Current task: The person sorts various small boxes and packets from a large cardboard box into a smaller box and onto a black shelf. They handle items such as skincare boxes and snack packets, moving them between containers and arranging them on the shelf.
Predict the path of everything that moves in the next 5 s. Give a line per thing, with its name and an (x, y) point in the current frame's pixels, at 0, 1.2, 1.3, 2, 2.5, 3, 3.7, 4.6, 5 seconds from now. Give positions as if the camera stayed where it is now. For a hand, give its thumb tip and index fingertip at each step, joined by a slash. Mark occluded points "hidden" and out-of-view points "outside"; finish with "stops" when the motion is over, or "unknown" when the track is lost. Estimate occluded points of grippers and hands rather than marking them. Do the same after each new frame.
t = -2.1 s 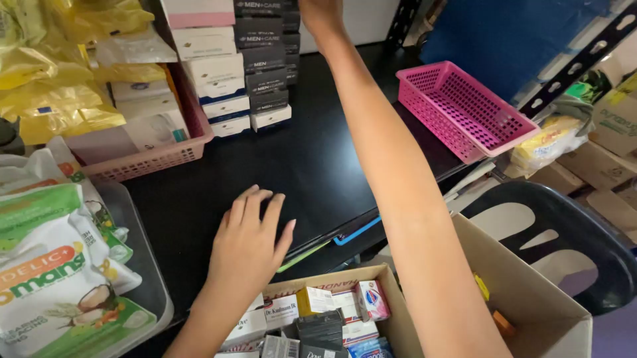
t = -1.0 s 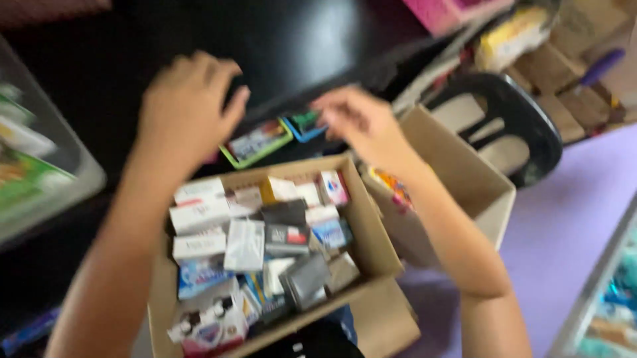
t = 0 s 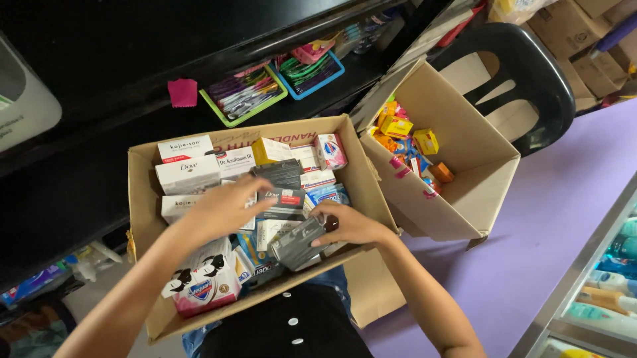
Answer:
dark grey Dove Men soap box: (300, 244) outside outside outside hidden hidden hidden outside outside
dark Dove Men soap box with red label: (283, 203) (283, 203) (283, 203) (283, 203) (283, 203) (284, 197) (291, 197) outside outside
left hand: (272, 200)/(269, 187) (258, 163)/(265, 153) (258, 163)/(265, 153) (252, 162)/(258, 151) (246, 159)/(250, 149) (261, 172)/(262, 163) (283, 199)/(277, 183) (266, 177)/(273, 165) (261, 170)/(268, 158)
right hand: (316, 247)/(310, 222) outside outside outside (278, 18)/(276, 14) (297, 210)/(298, 182) (307, 224)/(308, 174) outside outside

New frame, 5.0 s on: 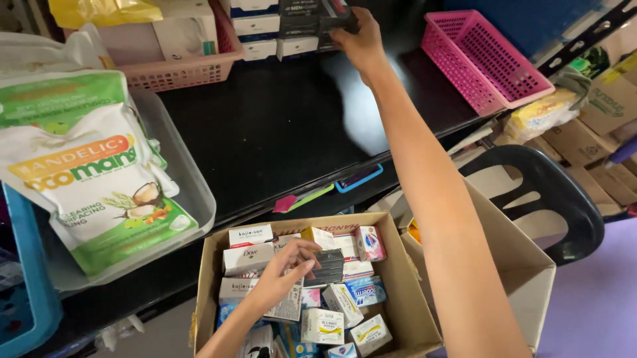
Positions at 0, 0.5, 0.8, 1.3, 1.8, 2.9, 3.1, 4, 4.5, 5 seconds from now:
dark Dove Men soap box with red label: (336, 17) hidden hidden hidden hidden (325, 28) (325, 28) hidden hidden hidden
dark Dove Men soap box with green label: (325, 267) (325, 267) (325, 267) (314, 263) (318, 256) (388, 33) (357, 23) hidden hidden hidden
white and yellow Silka soap box: (322, 326) (322, 326) (322, 326) (322, 326) (322, 326) (322, 326) (322, 326) (322, 326) (322, 326) (310, 313)
left hand: (311, 263)/(317, 250) (294, 250)/(296, 239) (288, 245)/(289, 235) (288, 247)/(288, 238) (297, 251)/(302, 230) (292, 266)/(289, 228) (290, 264)/(289, 227) (287, 258)/(283, 224) (282, 249)/(276, 218) (280, 248)/(275, 220)
right hand: (332, 31)/(340, 8) (355, 43)/(363, 39) (344, 224)/(340, 210) (323, 269)/(327, 245) (334, 288)/(339, 262) (358, 19)/(384, 10) (333, 13)/(362, 5) unknown

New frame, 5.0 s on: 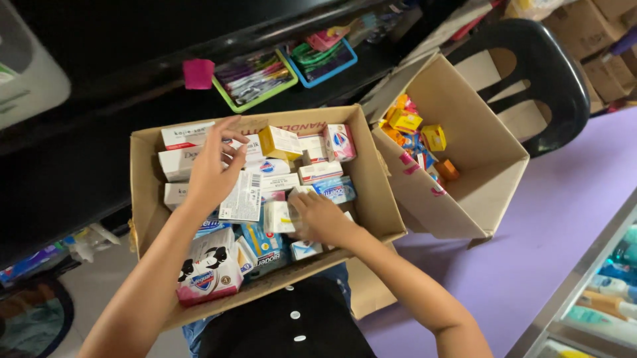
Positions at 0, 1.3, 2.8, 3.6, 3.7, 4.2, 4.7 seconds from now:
white and yellow Silka soap box: (282, 217) (280, 154) (272, 176) stops
bunch of yellow soap boxes: (405, 120) (405, 120) (405, 120) (420, 142) (417, 144) (392, 132) (387, 137)
left hand: (244, 152)/(236, 118) (274, 178)/(265, 139) (389, 193)/(398, 167) (382, 190)/(387, 177) (382, 191)/(388, 177) (380, 193)/(389, 179) (378, 194)/(389, 176)
right hand: (295, 238)/(293, 202) (345, 200)/(340, 182) (398, 207)/(401, 195) (417, 150)/(428, 145) (413, 153)/(429, 144) (392, 145)/(395, 128) (382, 152)/(393, 130)

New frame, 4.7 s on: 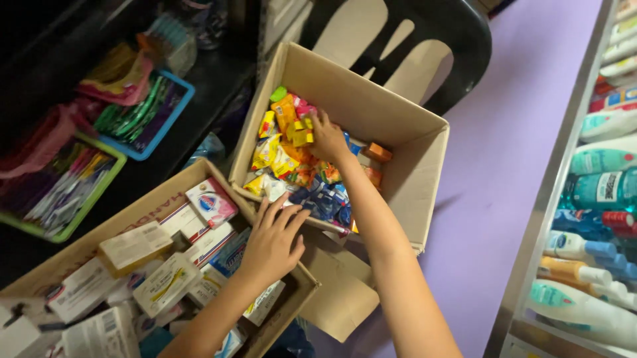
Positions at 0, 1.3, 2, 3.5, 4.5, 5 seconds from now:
bunch of yellow soap boxes: (303, 130) (234, 271) (245, 260) outside (210, 282) (219, 288)
white Dove soap multipack box: (99, 337) (99, 337) (99, 337) hidden (151, 308) (150, 321)
left hand: (300, 237)/(304, 211) (239, 292)/(228, 225) (240, 284)/(246, 226) outside/(3, 343) (153, 349)/(129, 285) (84, 329)/(143, 301)
right hand: (308, 146)/(307, 116) (367, 167)/(373, 141) (375, 163)/(381, 140) outside/(74, 303) (213, 289)/(196, 248) (173, 312)/(166, 286)

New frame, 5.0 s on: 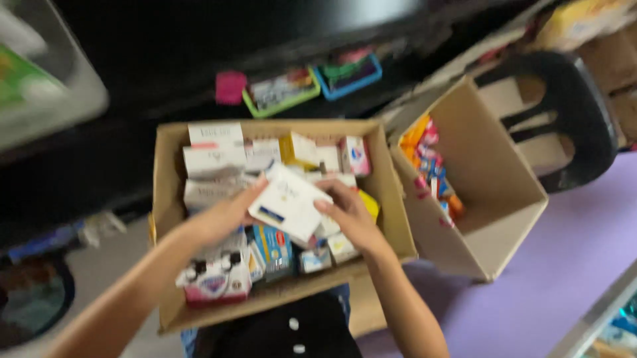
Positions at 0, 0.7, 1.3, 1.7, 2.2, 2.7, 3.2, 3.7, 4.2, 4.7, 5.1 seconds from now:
bunch of yellow soap boxes: (368, 206) (368, 206) (368, 206) (368, 206) (368, 206) (368, 206) (350, 188) (354, 192) (360, 196) stops
white Dove soap multipack box: (290, 203) outside outside outside outside hidden hidden hidden hidden hidden hidden
Kojie-san soap pack with red promo band: (214, 263) (214, 263) (214, 263) (214, 263) (214, 263) (214, 263) (214, 263) (233, 211) (186, 180) (161, 180) (165, 184)
pink Safeguard soap multipack: (217, 287) (217, 287) (217, 287) (217, 287) (217, 287) (217, 287) (217, 287) (217, 287) (217, 287) (232, 253) (302, 183)
left hand: (261, 177)/(281, 190) (247, 164)/(264, 163) (247, 155)/(261, 155) (247, 156)/(260, 156) (250, 157)/(262, 157) (237, 157)/(246, 152) (263, 204)/(264, 178) (226, 240)/(237, 196) (179, 194)/(163, 158) (157, 186)/(137, 155) (162, 187)/(145, 157)
right hand: (319, 203)/(315, 187) outside outside outside outside outside (353, 213)/(356, 170) (358, 212)/(363, 172) (265, 264)/(258, 228) (257, 260)/(251, 227) (314, 191)/(317, 167)

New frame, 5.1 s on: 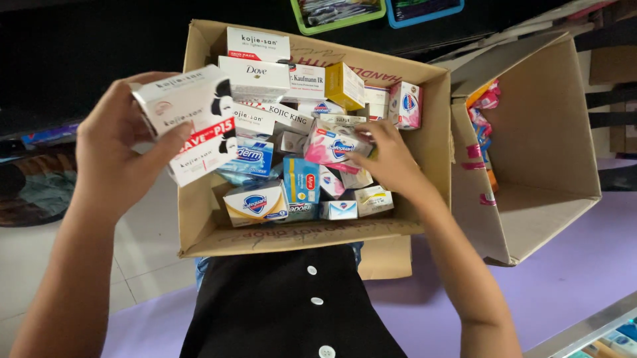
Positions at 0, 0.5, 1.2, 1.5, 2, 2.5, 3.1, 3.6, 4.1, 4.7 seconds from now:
Kojie-san soap pack with red promo band: (189, 124) (165, 137) (242, 145) (256, 168) stops
pink Safeguard soap multipack: (337, 146) (335, 153) (444, 152) (439, 162) outside outside outside hidden hidden hidden
white and gold Safeguard soap multipack: (256, 204) (256, 204) (256, 204) (265, 214) (274, 223) (295, 206) outside outside outside outside
left hand: (184, 125)/(166, 83) (144, 114)/(165, 88) (276, 191)/(301, 148) (256, 217)/(282, 206) (274, 209)/(282, 202) (289, 224)/(289, 184) outside outside outside outside
right hand: (349, 158)/(358, 130) (332, 174)/(351, 126) (450, 163)/(452, 151) (455, 173)/(447, 161) outside outside outside unknown

